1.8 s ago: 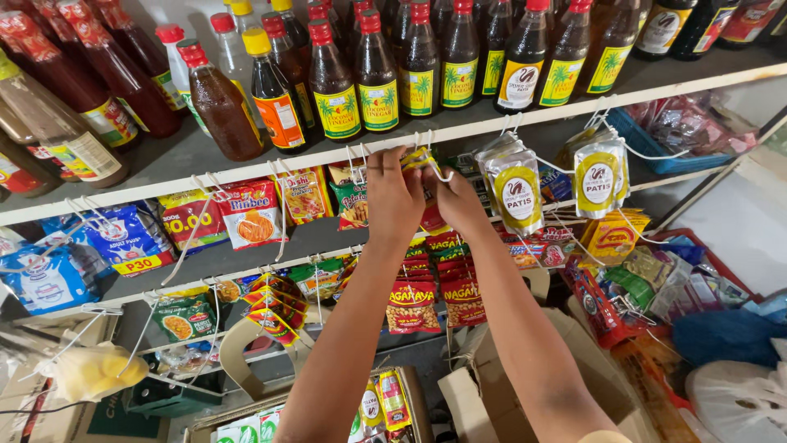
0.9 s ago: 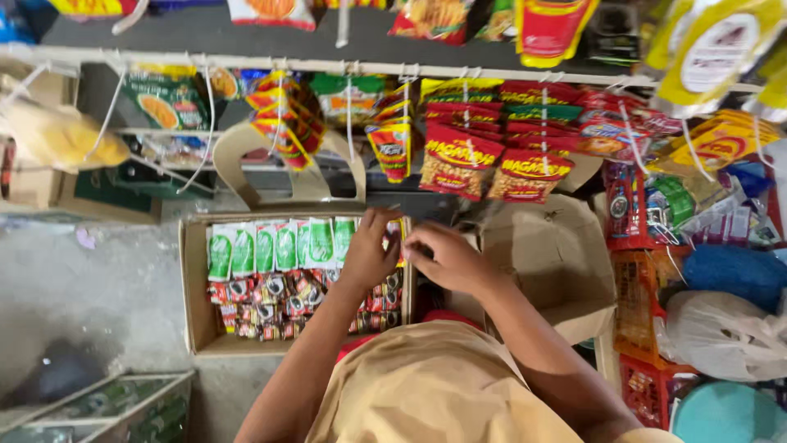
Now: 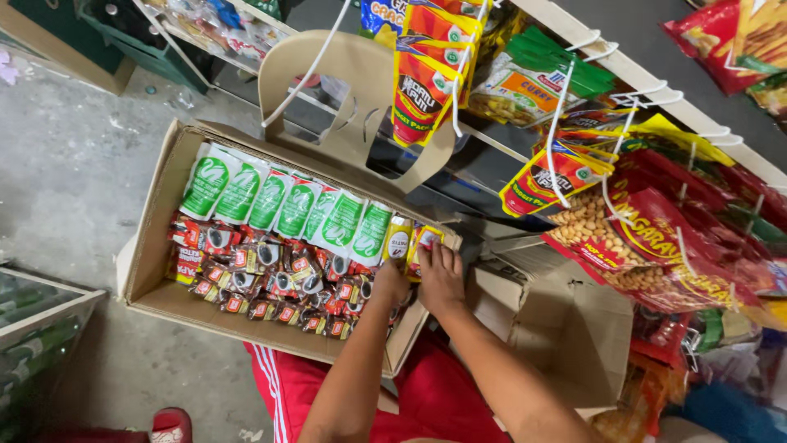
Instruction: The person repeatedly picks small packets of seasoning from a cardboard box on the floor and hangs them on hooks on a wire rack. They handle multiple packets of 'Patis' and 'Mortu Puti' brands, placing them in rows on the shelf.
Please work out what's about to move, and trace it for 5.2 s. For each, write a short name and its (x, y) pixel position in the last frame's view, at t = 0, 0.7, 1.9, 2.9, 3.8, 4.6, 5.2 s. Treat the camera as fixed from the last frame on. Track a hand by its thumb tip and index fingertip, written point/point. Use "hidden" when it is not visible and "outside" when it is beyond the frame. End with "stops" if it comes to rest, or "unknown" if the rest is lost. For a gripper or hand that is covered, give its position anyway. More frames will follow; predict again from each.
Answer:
small red and yellow Datu Puti packet: (425, 246) (474, 298) (608, 313) (605, 253) (574, 227) (565, 178) (565, 178)
small red and yellow Datu Puti packet: hidden (413, 291) (583, 360) (568, 375) (537, 368) (498, 352) (468, 291)
left hand: (404, 271)/(397, 262) (395, 296)/(388, 298) (560, 293)/(561, 282) (550, 294)/(554, 282) (518, 292)/(522, 282) (483, 282)/(488, 270) (451, 213)/(450, 194)
right hand: (426, 277)/(423, 246) (495, 283)/(496, 272) (664, 286)/(649, 264) (699, 230)/(691, 196) (667, 217)/(670, 191) (567, 266)/(645, 232) (445, 246)/(434, 218)

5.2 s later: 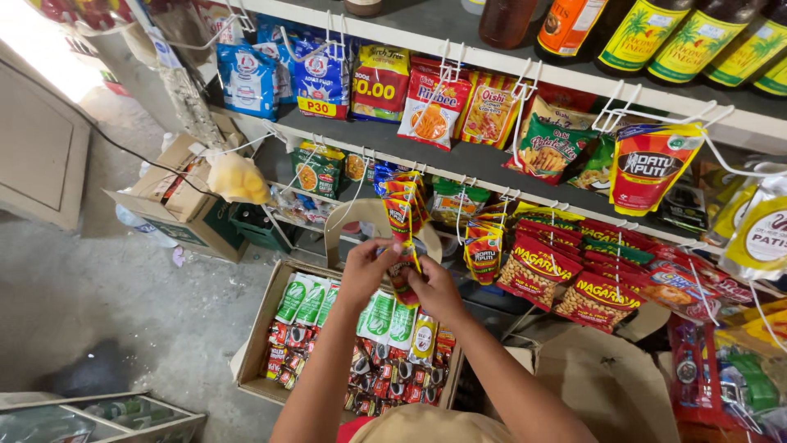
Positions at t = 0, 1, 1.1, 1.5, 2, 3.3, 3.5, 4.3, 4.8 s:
small red and yellow Datu Puti packet: (482, 256) (482, 256) (482, 256) (482, 256) (482, 256) (499, 254) (495, 242) (500, 224) (503, 213)
small red and yellow Datu Puti packet: (405, 273) (395, 254) (396, 251) (400, 218) (402, 221) stops
left hand: (397, 250)/(399, 246) (393, 217)/(394, 218) (395, 214)/(396, 215) (400, 200)/(394, 190) (389, 195)/(387, 186) (484, 272)/(460, 247) (495, 250)/(476, 223) (510, 223)/(491, 206) (514, 212)/(496, 194)
right hand: (405, 272)/(401, 263) (403, 243)/(397, 236) (403, 241)/(398, 234) (398, 227)/(403, 216) (399, 243)/(427, 217) (491, 280)/(520, 248) (495, 265)/(513, 239) (503, 237)/(529, 219) (504, 229)/(530, 214)

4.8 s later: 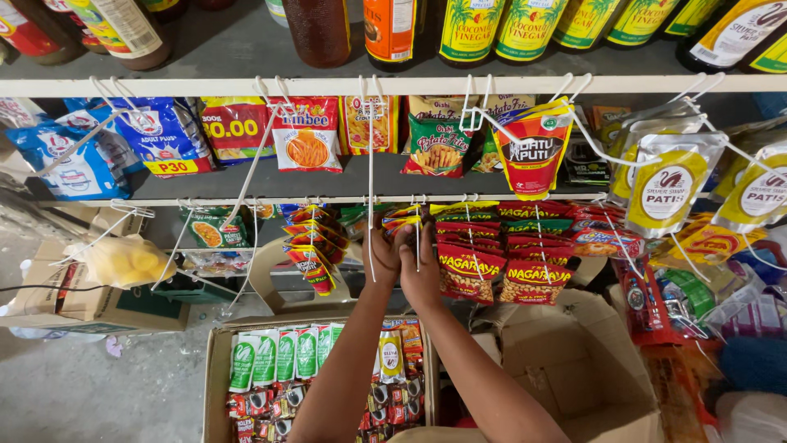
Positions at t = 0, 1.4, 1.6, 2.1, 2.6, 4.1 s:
left hand: (409, 227)/(387, 212) (411, 253)/(395, 222) (409, 250)/(392, 226) (401, 246)/(380, 216) (404, 244)/(391, 218) (400, 240)/(389, 220)
right hand: (405, 248)/(427, 223) (396, 250)/(419, 222) (391, 248)/(413, 224) (387, 246)/(418, 214) (386, 243)/(411, 223) (388, 243)/(415, 215)

